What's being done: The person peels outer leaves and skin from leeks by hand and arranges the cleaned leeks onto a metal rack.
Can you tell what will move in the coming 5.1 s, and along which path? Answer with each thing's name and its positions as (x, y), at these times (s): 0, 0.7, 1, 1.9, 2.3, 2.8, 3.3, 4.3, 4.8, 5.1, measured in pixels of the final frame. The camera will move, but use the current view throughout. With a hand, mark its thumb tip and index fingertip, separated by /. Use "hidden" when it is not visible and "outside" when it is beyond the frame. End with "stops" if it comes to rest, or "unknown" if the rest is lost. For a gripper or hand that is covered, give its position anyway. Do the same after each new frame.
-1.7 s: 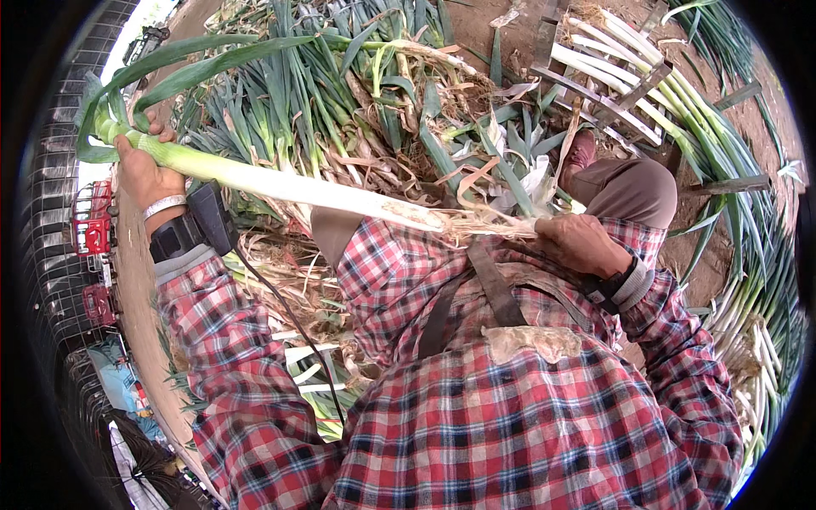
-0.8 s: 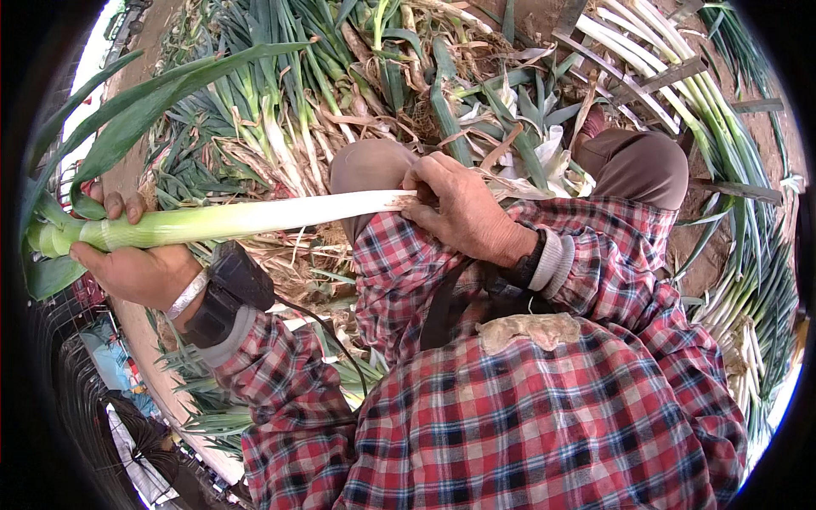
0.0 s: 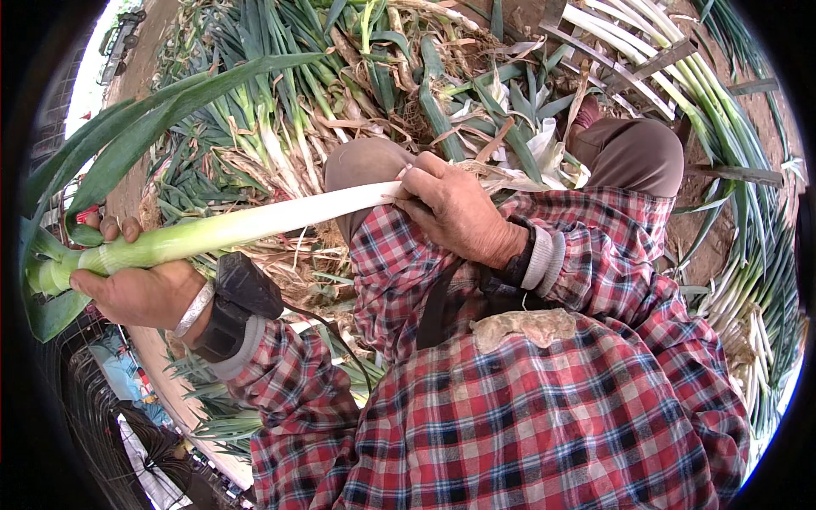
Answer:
long leek with white stalk: (210, 232) (210, 222) (189, 207) (247, 178) (251, 186) (245, 205) (238, 194) (291, 201) (300, 234) (288, 230)
left hand: (78, 280)/(86, 223) (88, 274)/(96, 240) (102, 226)/(113, 191) (156, 162)/(167, 175) (156, 183)/(170, 188) (151, 206)/(166, 211) (139, 193)/(154, 182) (192, 198)/(209, 202) (197, 247)/(209, 238) (205, 239)/(215, 231)
right hand: (406, 204)/(407, 190) (438, 172)/(437, 126) (365, 216)/(371, 197) (506, 162)/(512, 161) (451, 198)/(470, 178) (539, 143)/(538, 154) (481, 212)/(468, 171) (503, 190)/(514, 173) (501, 178)/(495, 141) (398, 239)/(413, 210)

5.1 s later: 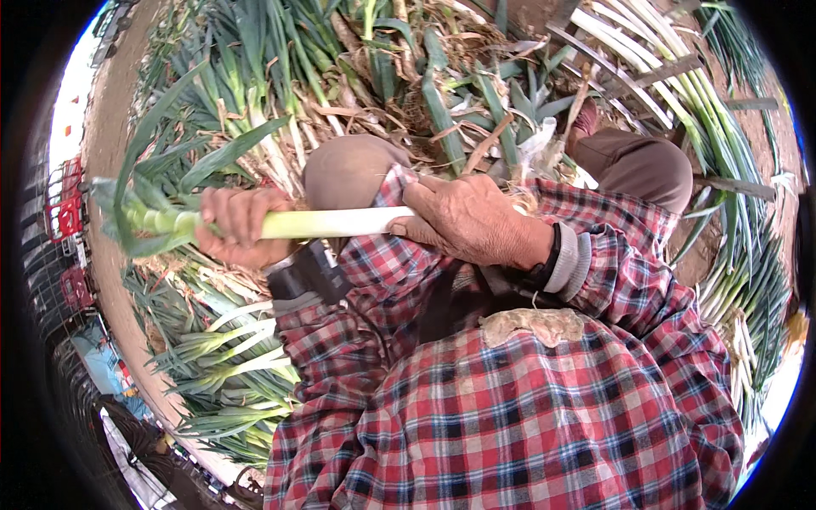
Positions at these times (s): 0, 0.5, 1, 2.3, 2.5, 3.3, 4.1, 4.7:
long leek with white stalk: (287, 224) (324, 165) (287, 154) (335, 35) (327, 54) (332, 43) (200, 194) (186, 219)
strip of leek skin: hidden hidden hidden hidden hidden (356, 84) (560, 182) (501, 169)
left hand: (196, 232)/(207, 224) (257, 161)/(281, 136) (188, 145)/(222, 94) (275, 15)/outside (304, 20)/outside (309, 9)/outside (95, 195)/(105, 198) (72, 227)/(79, 215)
right hand: (401, 237)/(416, 207) (542, 177)/(562, 151) (373, 183)/(368, 149) (399, 80)/(383, 65) (427, 83)/(427, 71) (408, 102)/(411, 79) (606, 208)/(610, 203) (523, 194)/(534, 191)

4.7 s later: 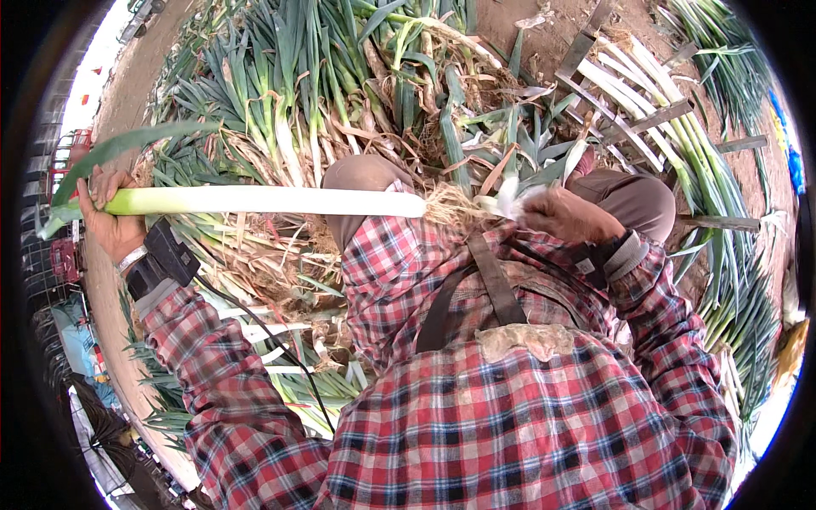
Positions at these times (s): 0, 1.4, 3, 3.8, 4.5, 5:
long leek with white stalk: (198, 200) (118, 91) hidden hidden hidden hidden
bunch of unpeeled leeks: (287, 121) (287, 121) (287, 121) (287, 131) (285, 115) (275, 135)
left hand: (85, 175)/(95, 165) (43, 203)/(53, 212) (346, 159)/(333, 136) (287, 143)/(250, 147) (270, 126)/(274, 124) (232, 160)/(224, 156)
right hand: (526, 224)/(536, 223) (523, 170)/(530, 137) (661, 46)/(653, 32) (312, 112)/(329, 105) (269, 83)/(278, 87) (272, 92)/(284, 93)

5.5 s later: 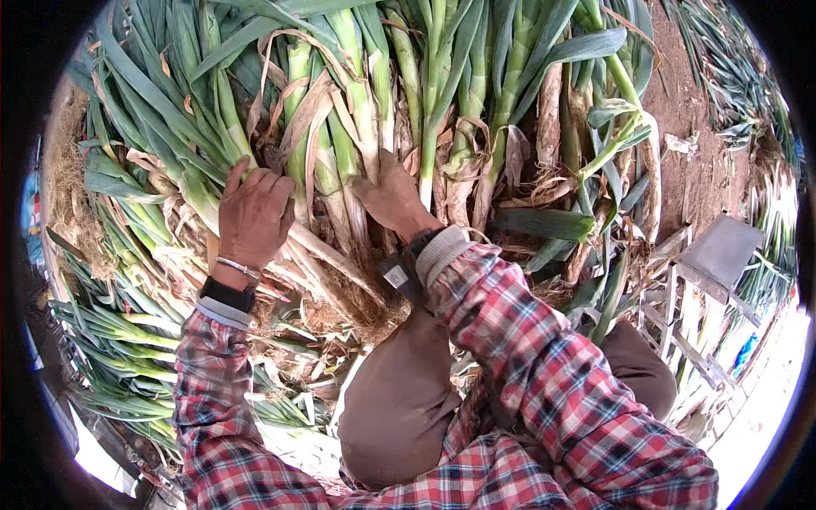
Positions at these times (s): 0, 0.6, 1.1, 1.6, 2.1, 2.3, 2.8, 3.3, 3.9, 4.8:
thick leek with green leaves: hidden hidden (301, 191) (344, 164) (310, 172) (309, 175) (488, 245) (662, 492) outside (679, 509)
unpeeled leek with green leaves: (363, 115) (406, 92) (371, 156) (477, 193) (435, 154) (427, 124) hidden hidden hidden hidden
bunch of unpeeled leeks: (249, 166) (235, 190) (223, 201) (217, 256) stops
left hand: (290, 196)/(292, 185) (316, 172)/(312, 133) (281, 220)/(271, 203) (383, 180)/(375, 177) (309, 183)/(303, 185) (302, 180)/(329, 182) (478, 215)/(489, 217) outside/(701, 489) outside/(689, 498) outside/(683, 501)
right hand: (363, 177)/(379, 156) (439, 156)/(447, 132) (375, 205)/(387, 189) (530, 280)/(528, 270) (460, 216)/(467, 216) (438, 179)/(452, 159) (582, 398)/(600, 376) (597, 492)/(618, 469) outside outside/(614, 494)

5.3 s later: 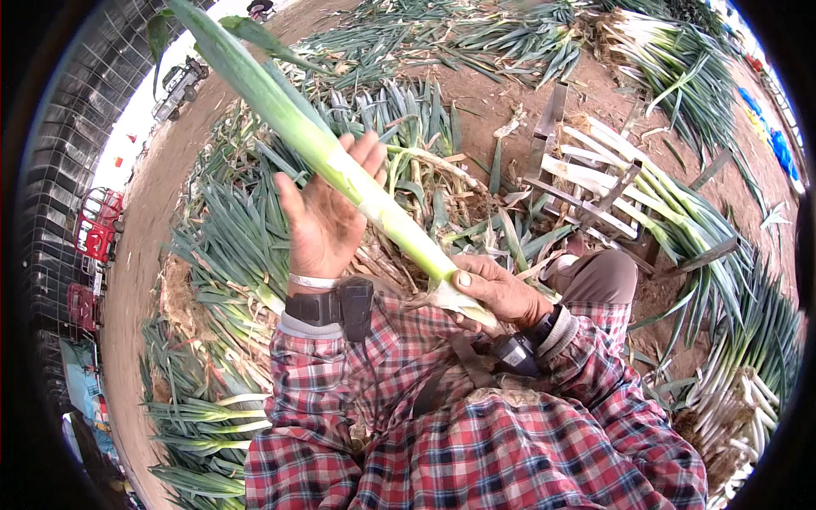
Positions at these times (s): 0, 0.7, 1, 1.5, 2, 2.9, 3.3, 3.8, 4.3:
thick leek with green leaves: (354, 185) (362, 196) (312, 206) (276, 186) (273, 199) (238, 252) (248, 266) (251, 273) (252, 275)
left hand: (301, 167)/(355, 150) (323, 142)/(345, 147) (247, 134)/(271, 141) (217, 136)/(227, 147) (185, 156)/(200, 176) (157, 217)/(167, 235) (170, 228)/(181, 244) (179, 239)/(185, 235) (186, 250)/(191, 222)
right hand: (448, 284)/(430, 286) (457, 291)/(465, 272) (489, 321)/(490, 307) (387, 254)/(380, 237) (401, 296)/(402, 245) (413, 289)/(411, 271) (344, 285)/(344, 264) (341, 287)/(349, 274) (347, 273)/(351, 258)

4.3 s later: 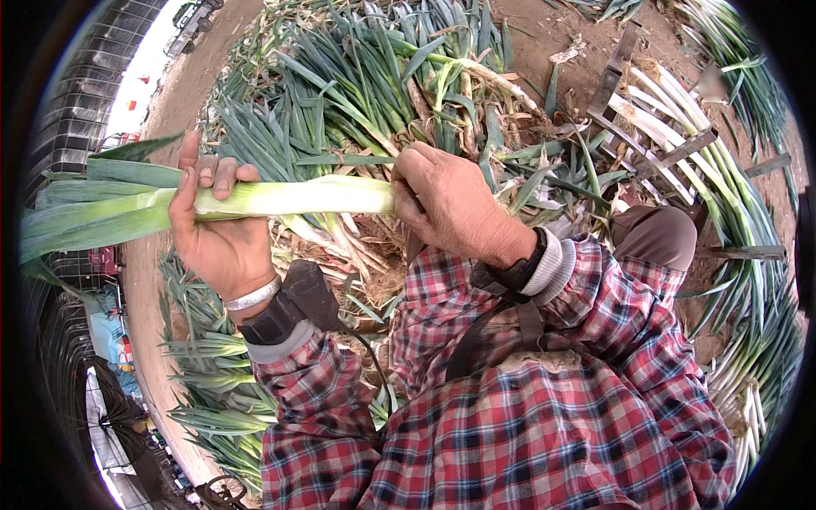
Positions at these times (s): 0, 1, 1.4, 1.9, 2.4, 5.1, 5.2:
thick leek with green leaves: (274, 199) (269, 189) (256, 177) (245, 150) (215, 171) hidden hidden
strip of leek skin: hidden hidden (378, 204) (436, 249) (505, 222) hidden hidden
left hand: (184, 177)/(192, 139) (123, 163)/(148, 154) (111, 157)/(134, 151) (116, 104)/(124, 98) (79, 148)/(85, 163) (481, 46)/(486, 48) (420, 93)/(420, 92)
right hand: (400, 196)/(407, 177) (421, 217)/(420, 185) (412, 219)/(422, 202) (472, 242)/(477, 235) (564, 266)/(562, 240) unknown

